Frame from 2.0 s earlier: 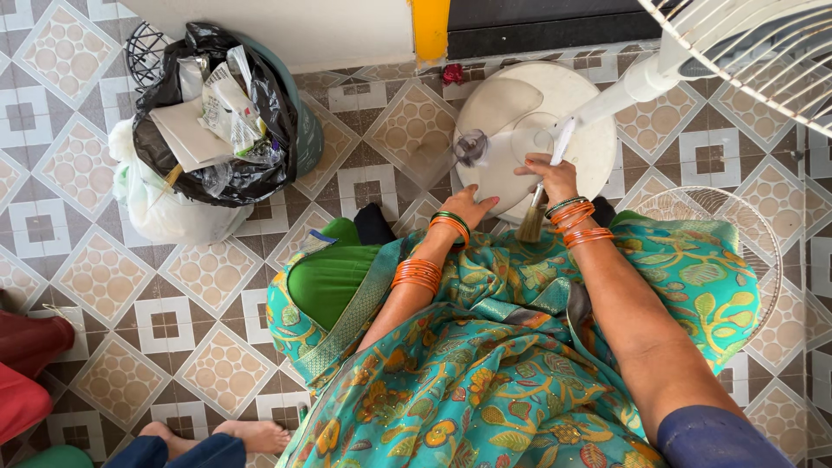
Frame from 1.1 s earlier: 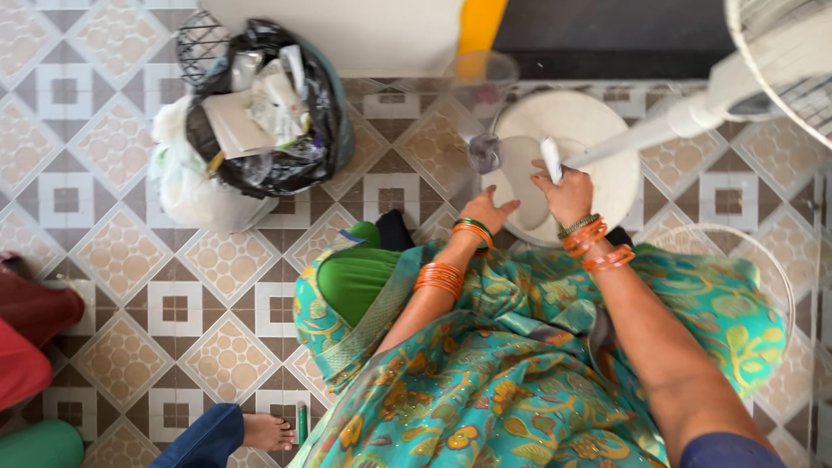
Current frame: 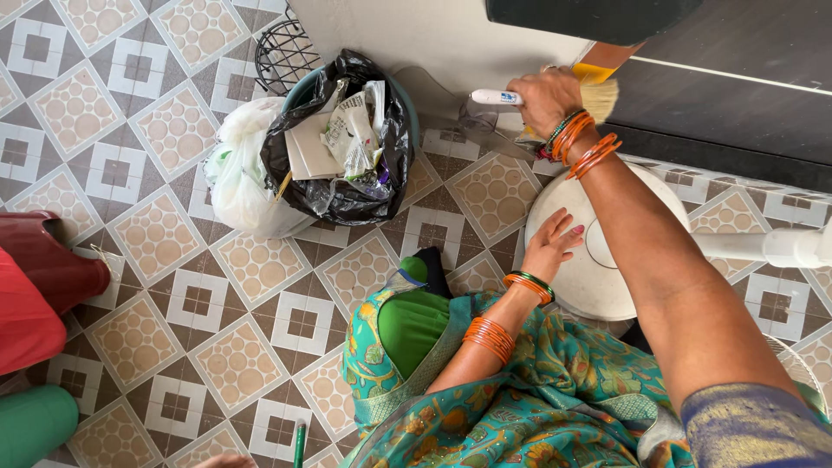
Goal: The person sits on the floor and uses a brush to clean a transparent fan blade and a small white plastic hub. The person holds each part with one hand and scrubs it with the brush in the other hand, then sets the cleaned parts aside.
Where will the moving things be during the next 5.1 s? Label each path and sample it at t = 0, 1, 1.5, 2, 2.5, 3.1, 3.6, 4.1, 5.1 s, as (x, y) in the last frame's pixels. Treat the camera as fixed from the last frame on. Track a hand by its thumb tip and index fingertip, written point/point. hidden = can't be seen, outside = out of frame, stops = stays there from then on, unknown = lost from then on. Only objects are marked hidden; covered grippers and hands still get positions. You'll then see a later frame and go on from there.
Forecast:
white-handled paintbrush: (543, 100) (558, 97) (558, 124) (590, 234) (641, 317) (766, 435) outside outside hidden
transparent fan blade: (478, 120) (487, 127) (471, 120) (447, 107) stops
left hand: (578, 227)/(563, 210) (572, 227)/(565, 216) (566, 227)/(556, 214) (542, 222)/(527, 209) (581, 243)/(571, 228) (673, 315)/(673, 292) (782, 390)/(787, 375) outside (788, 436)/(762, 409)
right hand: (521, 98)/(513, 97) (534, 88)/(530, 78) (544, 114)/(545, 98) (564, 231)/(573, 226) (613, 305)/(620, 297) (749, 409)/(741, 391) outside outside (642, 392)/(650, 378)

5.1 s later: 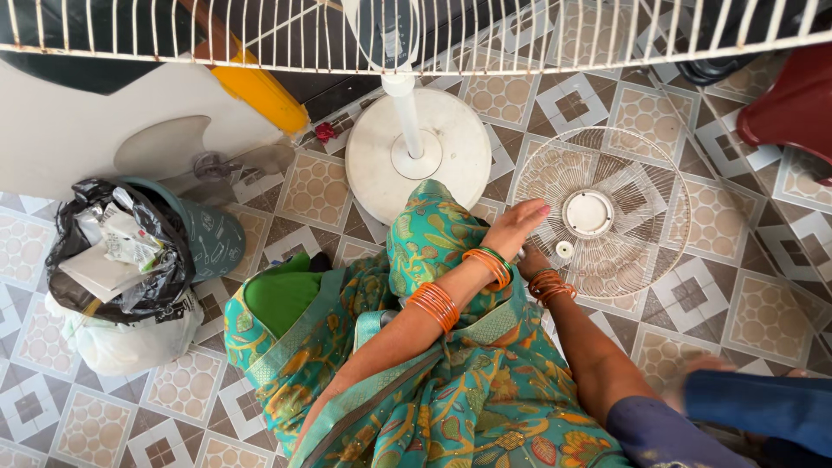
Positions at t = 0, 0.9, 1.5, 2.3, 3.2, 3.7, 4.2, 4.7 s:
white-handled paintbrush: hidden hidden (518, 225) (432, 220) (355, 180) (334, 201) (343, 189) (341, 182)
small white plastic hub: (564, 248) hidden hidden (395, 185) (360, 210) (351, 208) stops
left hand: (544, 212)/(543, 203) (583, 240)/(574, 231) (582, 243)/(568, 231) (343, 195)/(358, 174) (285, 186)/(325, 195) (281, 194)/(315, 189) (276, 189)/(328, 203) (279, 188)/(321, 199)
right hand: (513, 254)/(517, 239) (505, 244)/(510, 237) (509, 231)/(510, 228) (411, 207)/(405, 205) (343, 194)/(331, 168) (319, 215)/(306, 195) (328, 209)/(314, 193) (323, 198)/(311, 182)

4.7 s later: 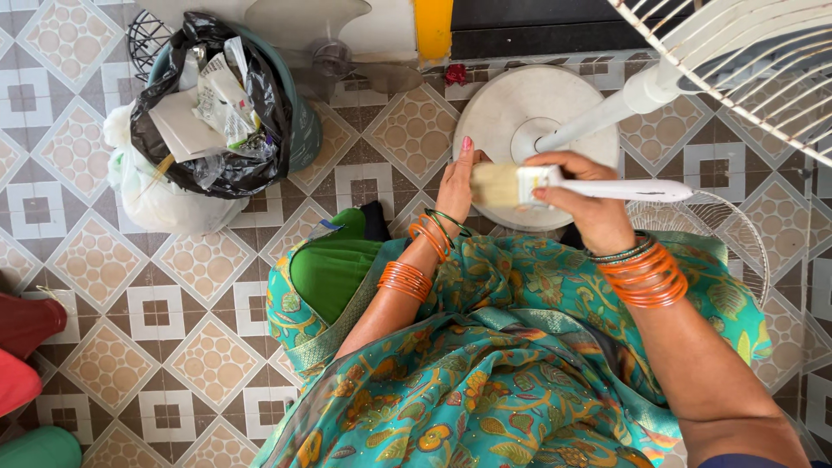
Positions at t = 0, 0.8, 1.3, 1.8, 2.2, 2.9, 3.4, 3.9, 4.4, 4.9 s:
white-handled paintbrush: (575, 187) (569, 195) (574, 182) (551, 205) (577, 191) (571, 194) (573, 193) (569, 194) stops
left hand: (463, 141)/(489, 169) (465, 140)/(498, 174) (464, 141)/(491, 172) (465, 140)/(497, 175) (471, 142)/(496, 177) (476, 144)/(498, 177) stops
right hand: (541, 193)/(533, 167) (537, 204)/(525, 179) (544, 188)/(536, 162) (529, 214)/(517, 192) (546, 194)/(539, 173) (540, 199)/(532, 179) (540, 198)/(533, 175) (539, 195)/(532, 175) (532, 200)/(524, 180) (534, 195)/(528, 173)

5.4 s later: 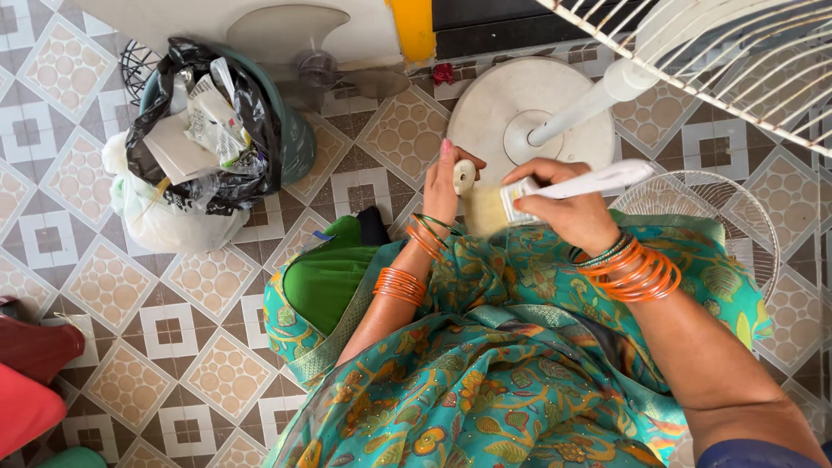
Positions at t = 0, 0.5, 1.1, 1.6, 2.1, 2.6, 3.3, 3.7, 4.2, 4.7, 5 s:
white-handled paintbrush: (549, 194) (559, 184) (542, 198) (550, 186) (558, 186) (529, 196) (512, 209) (528, 196) (554, 189) (556, 189) (535, 193)
left hand: (446, 146)/(480, 170) (447, 147)/(479, 171) (455, 148)/(485, 178) (450, 146)/(478, 172) (457, 143)/(469, 157) (439, 141)/(466, 153) (443, 148)/(466, 137) (430, 145)/(460, 141) (428, 140)/(463, 146) (429, 141)/(467, 151) (426, 144)/(476, 150)
right hand: (522, 202)/(514, 184) (522, 189)/(520, 166) (517, 204)/(507, 183) (522, 190)/(517, 162) (532, 186)/(530, 158) (510, 200)/(504, 172) (493, 209)/(485, 181) (505, 197)/(503, 170) (522, 188)/(518, 160) (519, 196)/(514, 170) (510, 196)/(507, 169)

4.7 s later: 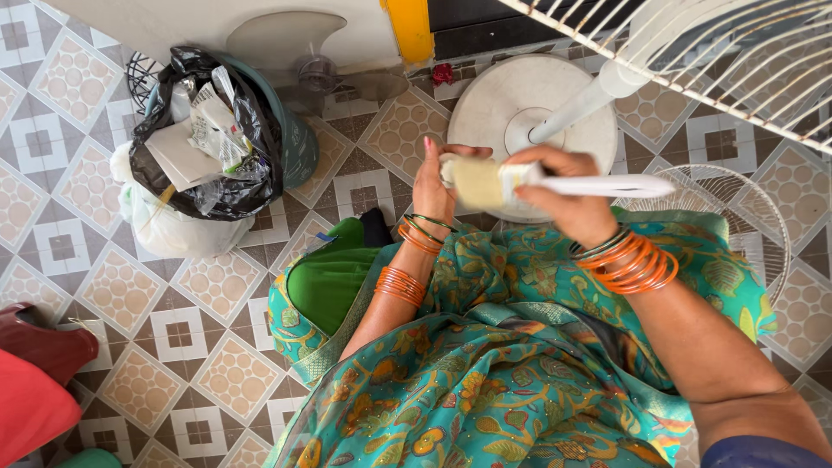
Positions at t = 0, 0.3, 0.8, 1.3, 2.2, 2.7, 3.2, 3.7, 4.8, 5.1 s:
white-handled paintbrush: (551, 183) (530, 189) (551, 179) (554, 179) (517, 201) (541, 187) (548, 194) (569, 175) (550, 176) (526, 206)
left hand: (425, 140)/(464, 149) (422, 144)/(472, 148) (408, 142)/(455, 144) (417, 138)/(458, 142) (427, 147)/(467, 158) (427, 140)/(470, 153) (427, 138)/(491, 152) (439, 151)/(463, 149) (432, 143)/(468, 133) (415, 143)/(456, 129)
right hand: (514, 192)/(508, 166) (505, 192)/(500, 166) (516, 184)/(517, 159) (518, 180)/(521, 153) (492, 206)/(486, 178) (511, 191)/(508, 168) (517, 193)/(510, 169) (534, 177)/(528, 155) (518, 179)/(518, 154) (499, 211)/(491, 190)

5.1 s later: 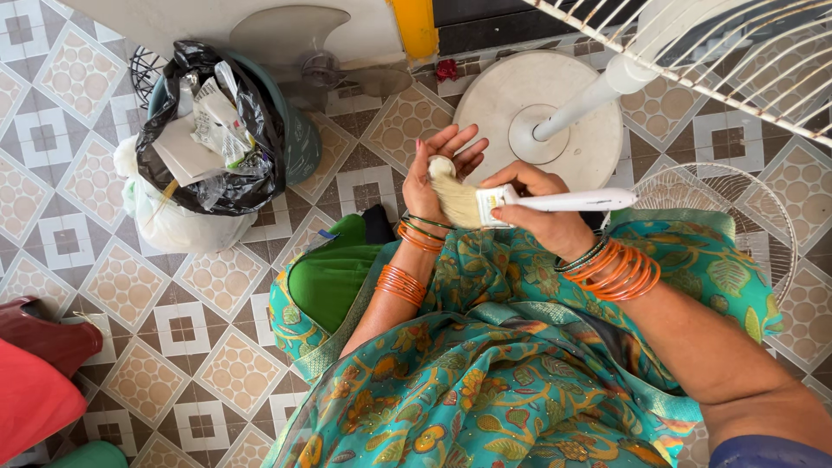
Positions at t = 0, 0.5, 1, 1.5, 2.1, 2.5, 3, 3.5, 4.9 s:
white-handled paintbrush: (528, 204) (514, 209) (512, 208) (527, 196) (541, 198) (532, 203) (540, 187) (557, 177) (506, 213)
left hand: (417, 140)/(458, 127) (412, 140)/(455, 132) (424, 140)/(459, 154) (418, 140)/(469, 151) (406, 141)/(454, 151) (413, 143)/(467, 165) (403, 143)/(449, 159) (397, 142)/(442, 155) (407, 148)/(460, 152)
right hand: (501, 209)/(493, 188) (491, 216)/(484, 195) (495, 214)/(484, 189) (504, 200)/(501, 174) (516, 201)/(508, 180) (513, 204)/(505, 180) (518, 193)/(513, 167) (522, 180)/(521, 153) (488, 216)/(480, 191)

